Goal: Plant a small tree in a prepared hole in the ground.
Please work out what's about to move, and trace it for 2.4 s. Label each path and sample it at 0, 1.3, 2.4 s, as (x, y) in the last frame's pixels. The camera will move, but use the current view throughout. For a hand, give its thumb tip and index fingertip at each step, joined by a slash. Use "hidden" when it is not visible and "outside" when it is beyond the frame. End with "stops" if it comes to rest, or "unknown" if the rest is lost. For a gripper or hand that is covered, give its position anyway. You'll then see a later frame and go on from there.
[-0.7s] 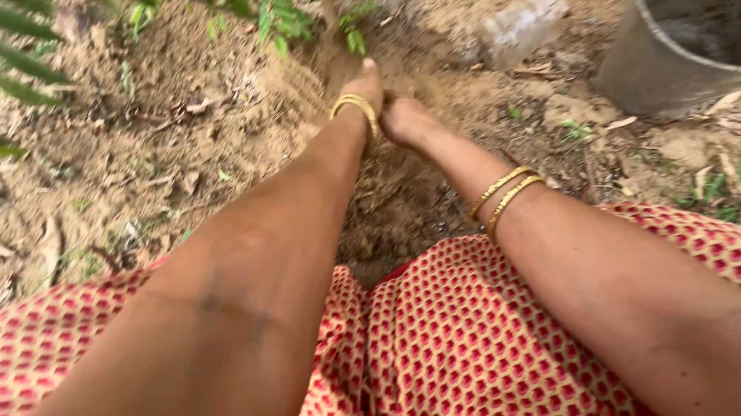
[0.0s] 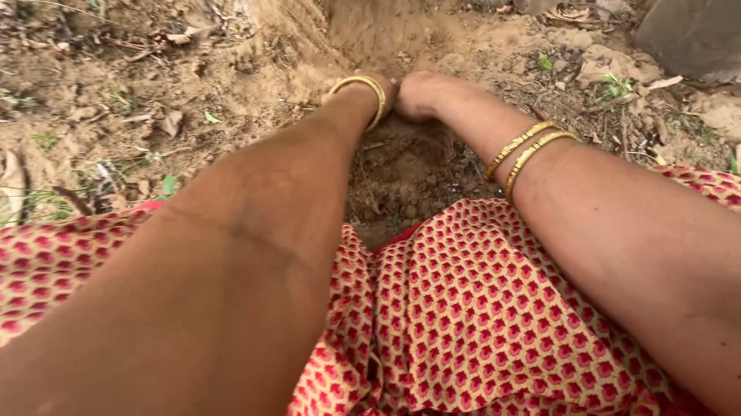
loose brown soil: (394, 110) (392, 116) (410, 63)
left hand: (390, 81)/(377, 85) (379, 118)/(369, 113) (411, 53)/(402, 34)
right hand: (394, 99)/(411, 94) (406, 115)/(412, 111) (453, 73)/(445, 57)

